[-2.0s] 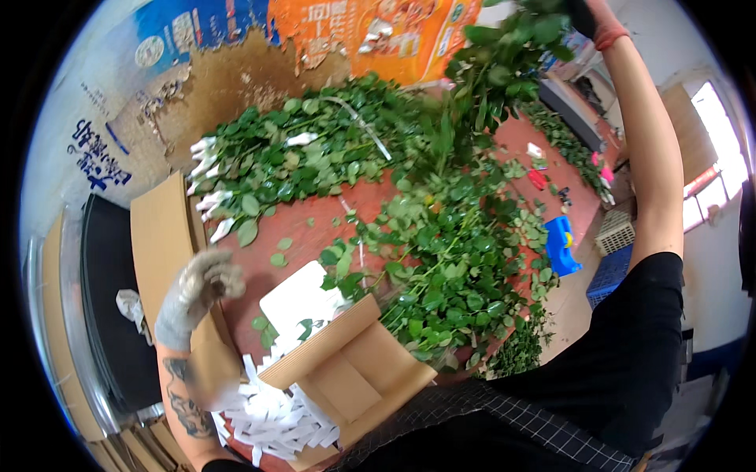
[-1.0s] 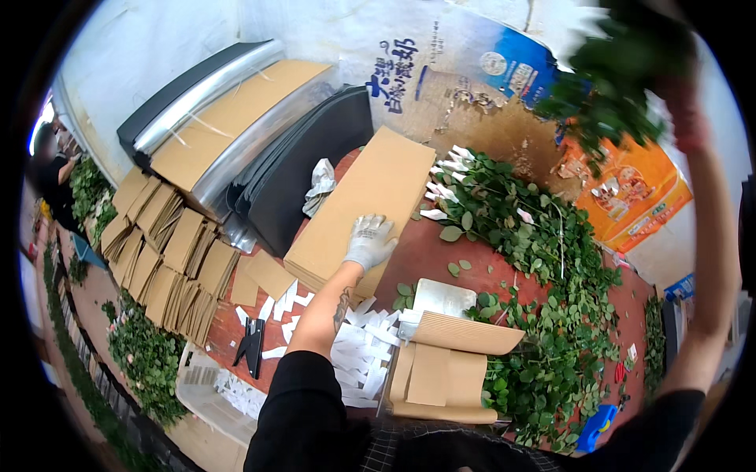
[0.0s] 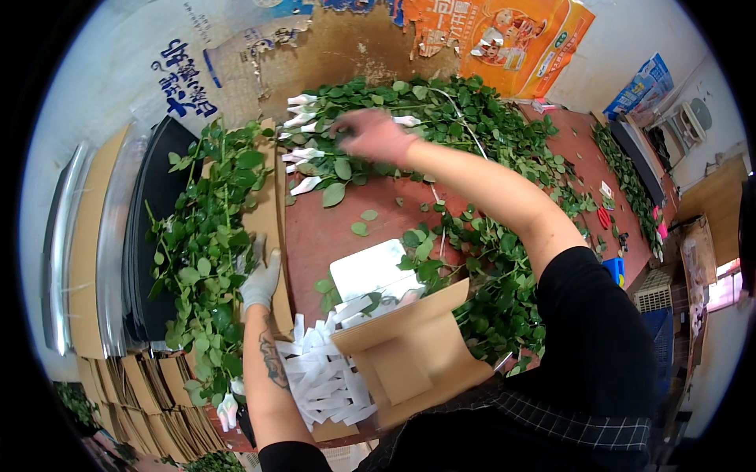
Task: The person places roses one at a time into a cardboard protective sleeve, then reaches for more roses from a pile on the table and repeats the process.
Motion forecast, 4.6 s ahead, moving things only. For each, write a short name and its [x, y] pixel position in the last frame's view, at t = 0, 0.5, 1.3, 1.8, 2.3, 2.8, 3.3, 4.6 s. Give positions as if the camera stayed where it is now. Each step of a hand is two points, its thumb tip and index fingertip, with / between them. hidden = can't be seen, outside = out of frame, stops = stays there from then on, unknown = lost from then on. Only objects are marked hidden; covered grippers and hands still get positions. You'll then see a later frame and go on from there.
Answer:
long white strap: [462, 119] [455, 111] [602, 116] hidden hidden hidden hidden hidden
single rose with netted bud: [439, 125] [439, 125] [439, 125] [439, 125] [441, 134] [485, 63] [353, 107] hidden
right hand: [340, 146]/[336, 130] [478, 138]/[478, 138] unknown

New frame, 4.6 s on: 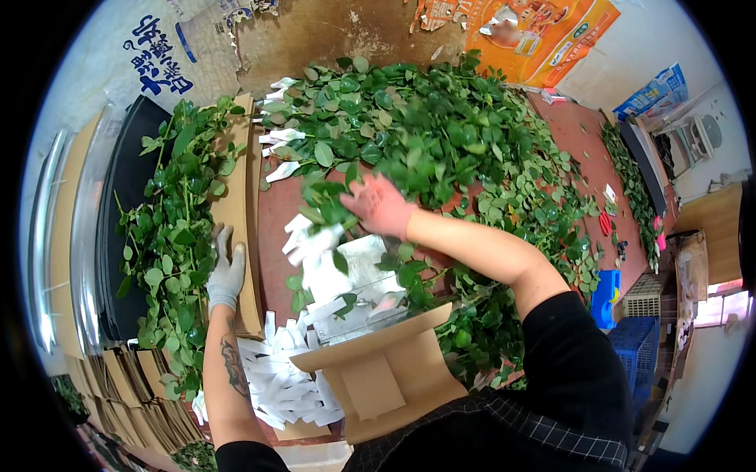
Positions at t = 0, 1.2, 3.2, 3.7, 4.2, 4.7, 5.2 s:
small bunch of pink roses in white nets: hidden hidden [530, 65] [483, 139] [440, 195] [591, 116] [577, 123]
left hand: [239, 247]/[229, 229] [258, 258]/[238, 235] [353, 256]/[345, 247] [348, 258]/[351, 256] [350, 251]/[354, 234] [320, 236]/[315, 223] [299, 205]/[300, 195]
right hand: [362, 212]/[348, 196] [324, 148]/[319, 142] [562, 11]/[550, 5] [463, 144]/[441, 135] [430, 224]/[406, 203] [608, 112]/[609, 101] [589, 126]/[593, 114]

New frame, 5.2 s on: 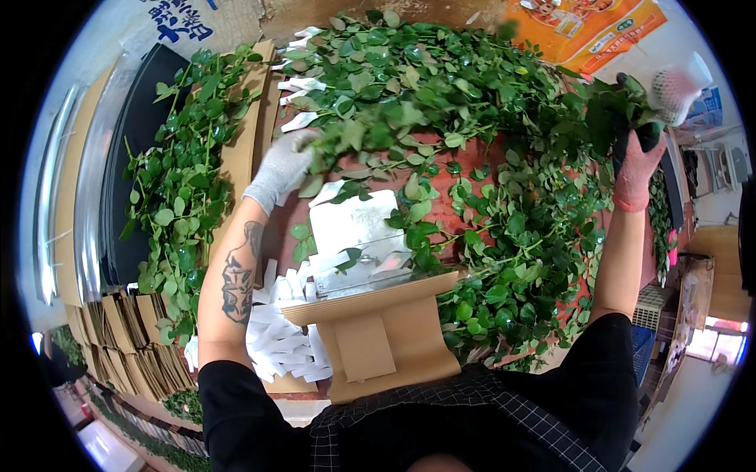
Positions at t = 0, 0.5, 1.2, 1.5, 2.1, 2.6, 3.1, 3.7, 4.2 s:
small bunch of pink roses in white nets: [614, 112] [511, 153] [553, 130] [686, 140] [402, 107] [576, 41] [689, 127] [692, 124] [650, 100]
left hand: [315, 152]/[317, 142] [353, 190]/[348, 182] [319, 164]/[314, 148] [322, 158]/[317, 146] [337, 92]/[360, 100] [315, 165]/[308, 154] [340, 179]/[332, 172] [321, 101]/[336, 90] [347, 101]/[347, 80]
right hand: [626, 117]/[632, 107] [517, 181]/[500, 148] [566, 154]/[575, 119] unknown

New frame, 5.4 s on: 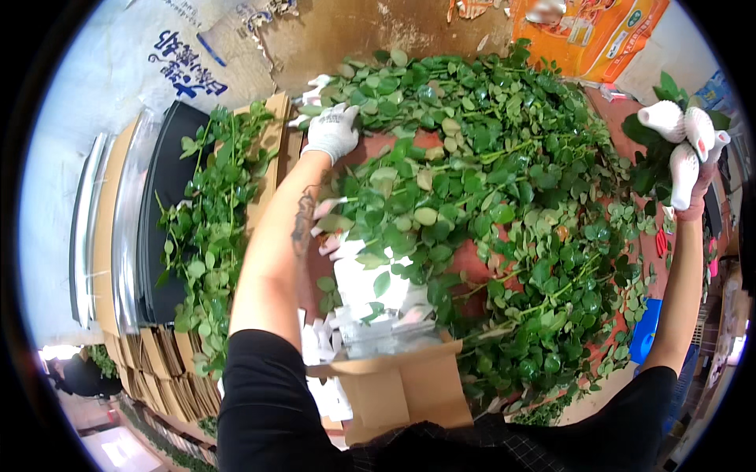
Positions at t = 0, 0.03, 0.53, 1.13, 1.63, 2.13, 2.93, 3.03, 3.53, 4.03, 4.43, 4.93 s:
small bunch of pink roses in white nets: [671, 142] [667, 141] [667, 148] [644, 199] [657, 147] [456, 200] hidden hidden outside [467, 353] [451, 331] [464, 335]
corrugated cardboard sleeve: [399, 392] [399, 392] [399, 392] [399, 392] [399, 392] [399, 392] [399, 392] [399, 392] [392, 392] [406, 365] [394, 339] [404, 332]
left hand: [353, 130]/[355, 108] [352, 128]/[354, 108] [367, 185]/[367, 178] [367, 98]/[364, 88] [360, 102]/[373, 79] [358, 238]/[374, 211] [276, 464]/[282, 404] [319, 456]/[319, 415] [391, 457]/[380, 425] [400, 431]/[390, 406] [390, 411]/[385, 397] [398, 408]/[390, 395]
right hand: [699, 146]/[699, 122] [698, 146]/[697, 121] [688, 149]/[692, 123] [677, 217]/[673, 196] [659, 166]/[685, 138] [436, 233]/[404, 223] unknown

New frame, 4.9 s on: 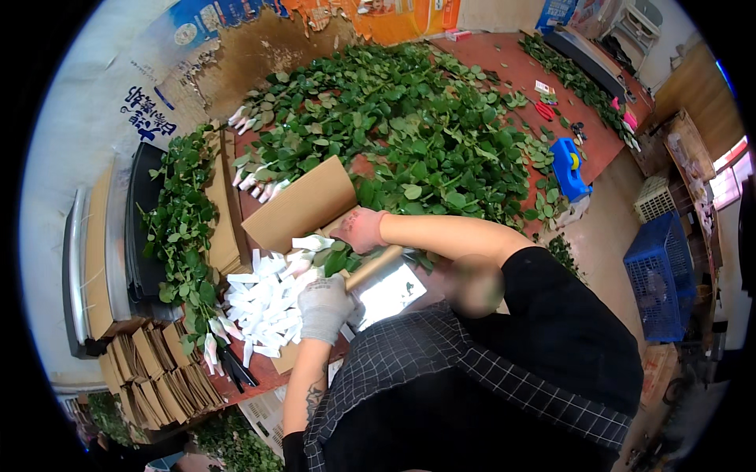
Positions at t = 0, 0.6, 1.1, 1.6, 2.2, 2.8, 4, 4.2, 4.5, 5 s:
small bunch of pink roses in white nets: [378, 218] [376, 221] [353, 229] [355, 226] [354, 230] [346, 232] [340, 231] [341, 231] [343, 232] [355, 233]
corrugated cardboard sleeve: [328, 230] [335, 251] [319, 246] stops
left hand: [346, 293]/[337, 287] [354, 310]/[335, 303] [306, 297]/[290, 279] [311, 290]/[307, 275] [312, 300]/[306, 294] [309, 297]/[302, 286] [346, 308]/[333, 294] [348, 309]/[336, 294] [345, 305]/[334, 293] [303, 296]/[301, 289]
right hand: [353, 242]/[336, 236] [359, 240]/[344, 230] [339, 243]/[324, 220] [342, 257]/[330, 242] [354, 282]/[344, 275] [345, 272]/[335, 266] [346, 272]/[332, 267] [345, 270]/[326, 260] [342, 274]/[324, 265] [352, 270]/[334, 266]

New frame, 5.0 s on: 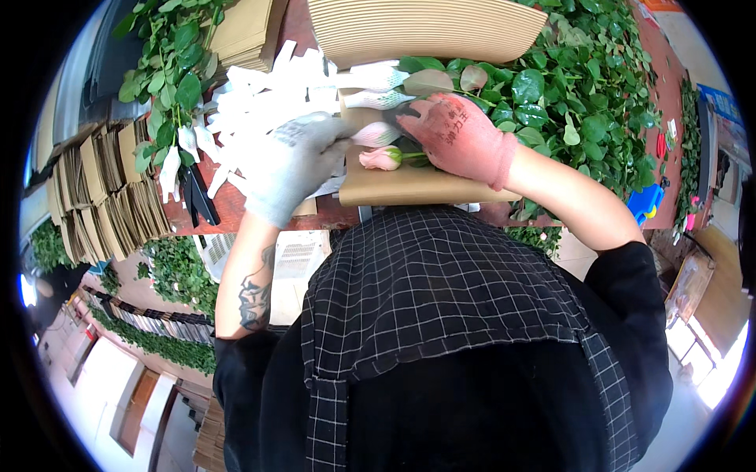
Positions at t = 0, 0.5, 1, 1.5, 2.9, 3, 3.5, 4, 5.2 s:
left hand: [343, 143]/[344, 131] [397, 193]/[390, 150] [411, 202]/[390, 151] [415, 198]/[388, 153] [415, 200]/[388, 153] [412, 194]/[388, 151] [350, 123]/[354, 111] [354, 171]/[343, 125] [365, 104]/[355, 93]
right hand: [428, 143]/[407, 123] [425, 142]/[402, 125] [427, 124]/[415, 96] [422, 102]/[416, 67] [410, 128]/[392, 99] [413, 127]/[396, 101] [417, 123]/[403, 103] [410, 121]/[401, 104] [428, 101]/[418, 88]

